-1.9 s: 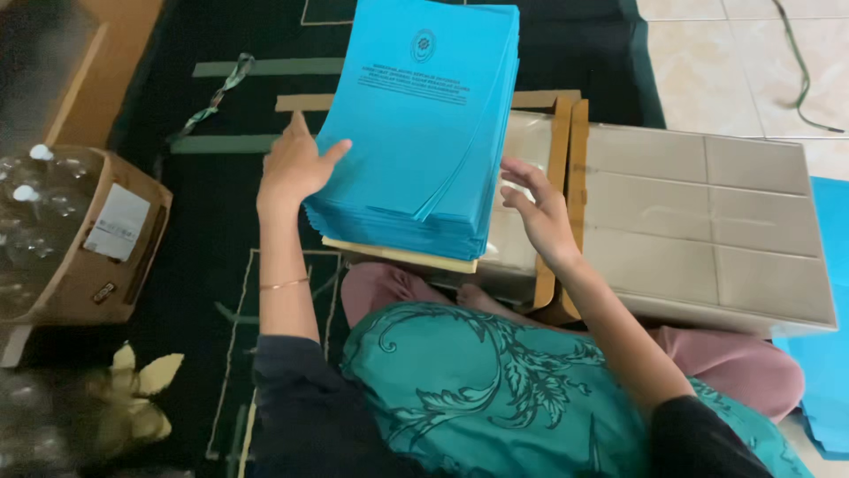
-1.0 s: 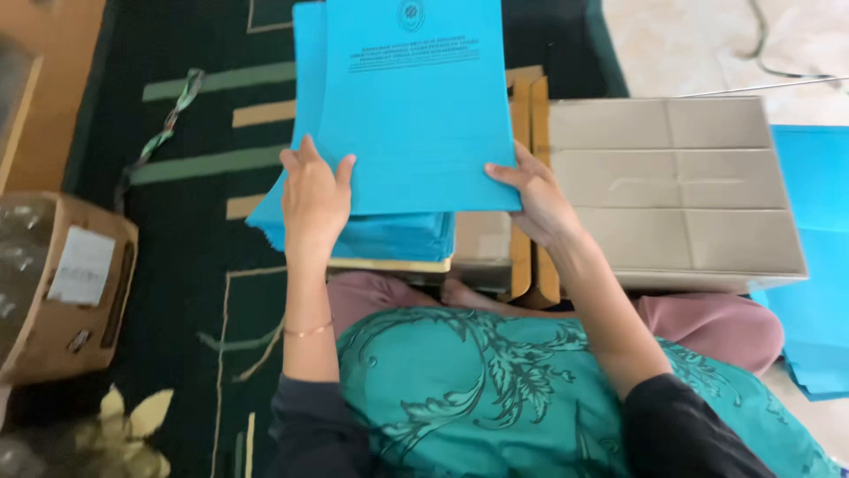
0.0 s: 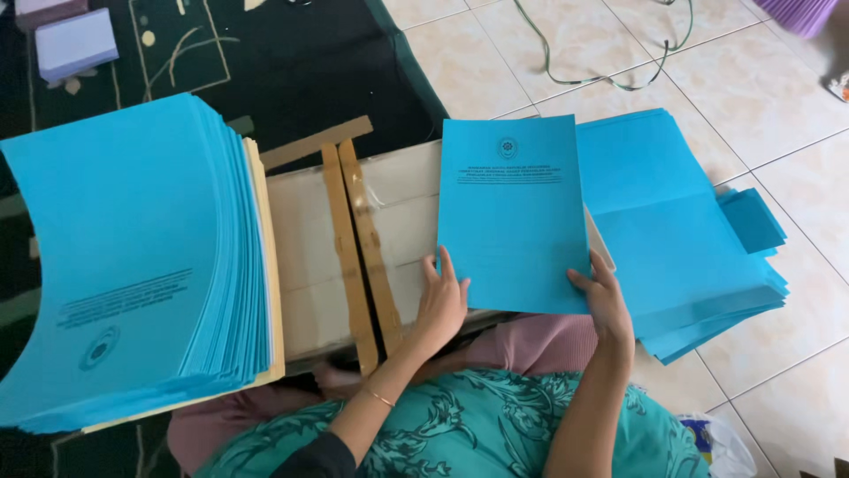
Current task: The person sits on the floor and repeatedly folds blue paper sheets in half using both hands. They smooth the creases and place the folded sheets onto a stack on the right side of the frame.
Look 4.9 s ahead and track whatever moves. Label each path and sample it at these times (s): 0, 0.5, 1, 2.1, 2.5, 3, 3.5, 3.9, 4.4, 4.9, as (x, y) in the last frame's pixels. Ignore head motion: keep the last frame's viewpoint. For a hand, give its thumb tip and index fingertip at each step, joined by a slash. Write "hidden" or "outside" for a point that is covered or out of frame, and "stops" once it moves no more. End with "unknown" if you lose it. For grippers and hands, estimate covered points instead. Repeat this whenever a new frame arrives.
blue paper folder: (512, 212) (508, 216) (507, 216) (425, 218) (434, 222) (439, 219) (435, 224) stops
left hand: (468, 283)/(441, 249) (475, 300)/(453, 261) (466, 297)/(444, 264) (293, 264)/(277, 237) (342, 272)/(296, 246) (463, 237)/(440, 199) (460, 171)/(443, 144) (465, 175)/(448, 147) stops
right hand: (571, 271)/(582, 244) (560, 261)/(583, 262) (582, 253)/(583, 235) (406, 288)/(403, 254) (486, 254)/(501, 227) (475, 257)/(491, 227) (471, 257)/(487, 226) (470, 233)/(486, 198) (462, 191)/(482, 154) (459, 164)/(471, 125)

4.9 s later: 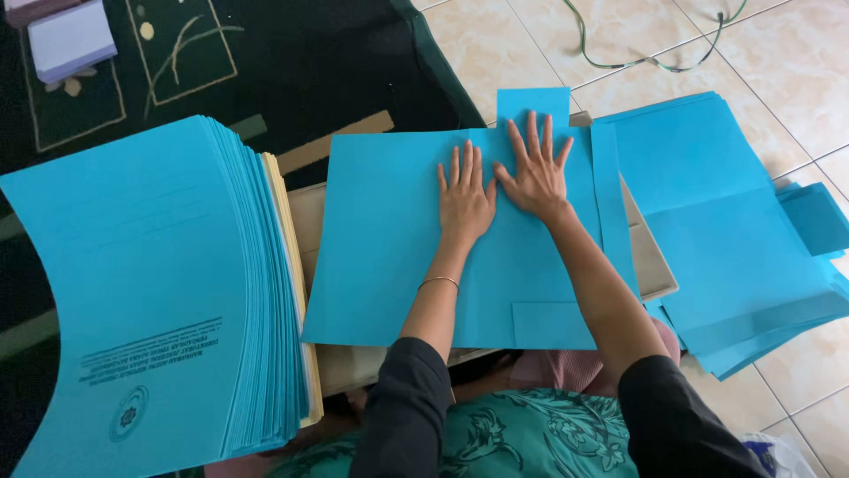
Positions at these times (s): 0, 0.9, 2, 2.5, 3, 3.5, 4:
left hand: (497, 182)/(479, 149) (494, 177)/(478, 146) (498, 205)/(479, 175) (504, 286)/(487, 251) stops
right hand: (492, 166)/(506, 121) (553, 144)/(593, 119) (592, 279)/(625, 250) (588, 302)/(616, 248) (512, 382)/(518, 289) (495, 347)/(499, 295) (613, 274)/(668, 261)

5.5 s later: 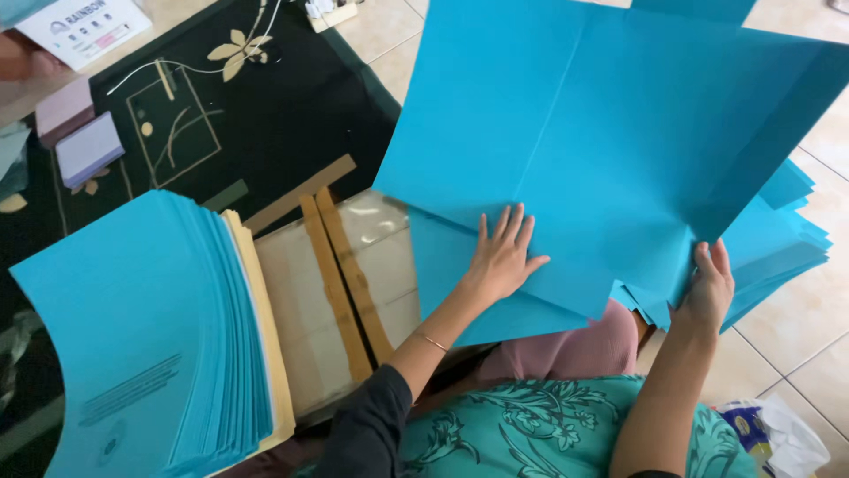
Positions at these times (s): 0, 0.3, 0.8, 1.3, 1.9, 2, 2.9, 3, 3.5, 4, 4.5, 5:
blue paper folder: (584, 133) (666, 153) (659, 190) (667, 191) stops
blue paper folder: (448, 266) (448, 266) (448, 266) (483, 230) (484, 231) (485, 231) (412, 263) (397, 261) (408, 248) (414, 249) (418, 246) (424, 246)
left hand: (547, 259)/(532, 216) (610, 241)/(591, 201) (616, 253)/(600, 249) (520, 241)/(511, 213) (443, 252)/(411, 232) (442, 252)/(412, 232) (312, 302)/(303, 256) (266, 311)/(265, 271) (313, 303)/(265, 296) (395, 286)/(366, 261) (432, 212)/(413, 189) (433, 192)/(413, 170)
right hand: (703, 243)/(718, 240) (729, 272)/(744, 270) (708, 285)/(724, 292) (615, 235)/(635, 224) (521, 247)/(563, 230) (518, 244)/(564, 226) (363, 326)/(358, 274) (358, 337)/(357, 286) (382, 326)/(381, 287) (419, 291)/(418, 266) (443, 276)/(441, 250) (441, 255)/(450, 220)

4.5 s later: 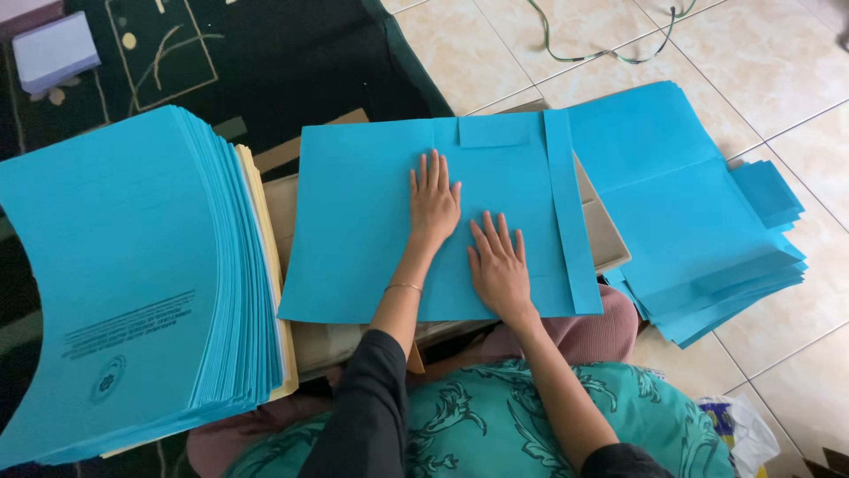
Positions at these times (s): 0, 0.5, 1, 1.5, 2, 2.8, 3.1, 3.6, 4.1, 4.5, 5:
left hand: (459, 183)/(443, 156) (462, 163)/(445, 136) (460, 161)/(445, 135) (463, 163)/(446, 134) (462, 161)/(445, 133) (460, 161)/(444, 134) (459, 161)/(443, 135) (465, 227)/(452, 196) (474, 280)/(461, 242) (472, 279)/(461, 243) (464, 276)/(460, 244)
right hand: (468, 251)/(470, 224) (468, 229)/(481, 195) (461, 177)/(479, 134) (452, 139)/(466, 107) (490, 120)/(507, 98) (532, 181)/(564, 157) (543, 242)/(570, 211) (541, 257)/(573, 218) (530, 316)/(550, 238) (477, 330)/(487, 261) (453, 319)/(461, 272)

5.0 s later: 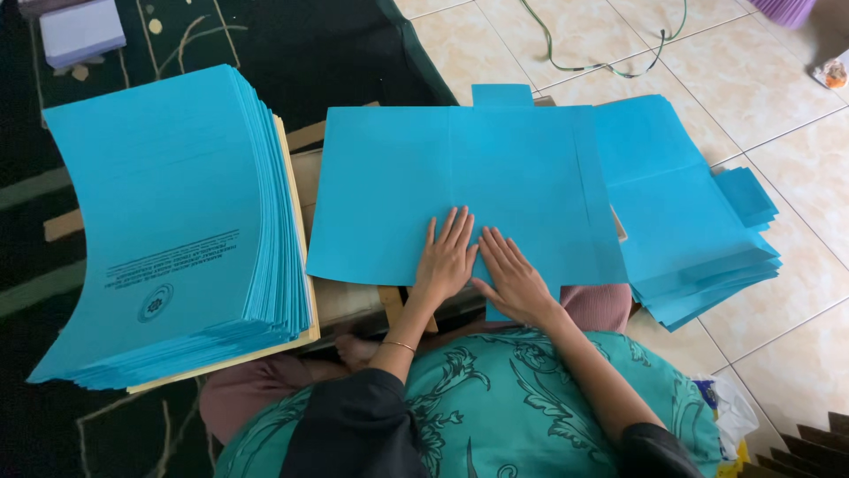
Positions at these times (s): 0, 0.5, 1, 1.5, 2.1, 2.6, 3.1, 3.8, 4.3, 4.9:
blue paper folder: (464, 194) (461, 194) (464, 194) (465, 194) (486, 180) (616, 110) (685, 178) (671, 190) stops
left hand: (477, 247)/(474, 217) (480, 246)/(474, 217) (479, 245)/(474, 217) (480, 245)/(474, 216) (487, 238)/(480, 205) (598, 230)/(590, 181) (637, 237)/(649, 218) (630, 215)/(641, 195) (482, 187)/(451, 164) (477, 191)/(450, 168)
right hand: (467, 283)/(475, 241) (551, 226)/(583, 205) (575, 216)/(618, 204) (589, 210)/(605, 193) (629, 181)/(622, 165) (688, 213)/(694, 209) (713, 258)/(724, 267) (678, 223)/(700, 218) (569, 207)/(590, 201) (568, 195)/(588, 201)

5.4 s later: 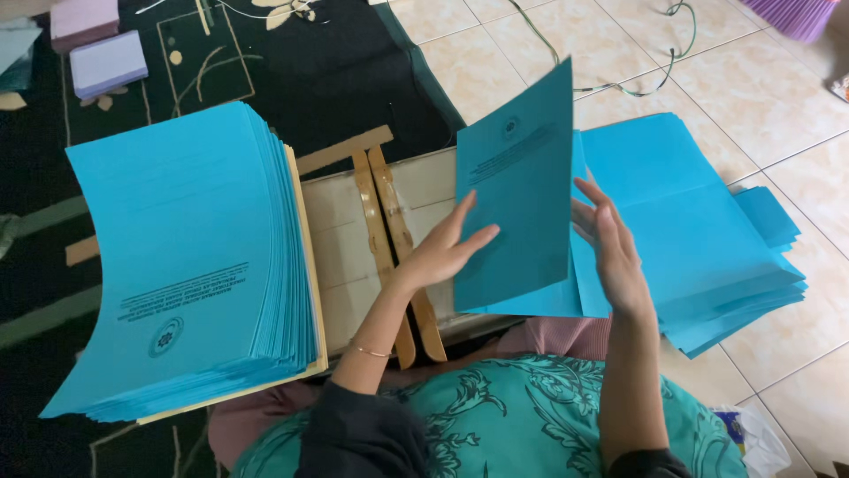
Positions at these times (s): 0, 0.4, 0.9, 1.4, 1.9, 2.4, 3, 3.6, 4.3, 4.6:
blue paper folder: (520, 206) (499, 221) (459, 221) (460, 220) (458, 220) (459, 223) (461, 221) (466, 222) stops
left hand: (499, 230)/(474, 194) (466, 248)/(435, 190) (484, 246)/(454, 287) (460, 188)/(451, 231) (484, 183)/(473, 160) (483, 159)/(468, 133) (482, 227)/(465, 200) stops
right hand: (606, 206)/(575, 183) (450, 274)/(439, 241) (436, 297)/(433, 278) (455, 280)/(458, 263) (494, 253)/(501, 227) (489, 254)/(498, 222) (490, 204)/(501, 176) (480, 169)/(498, 135) (482, 143)/(497, 125) (507, 137)/(529, 122)

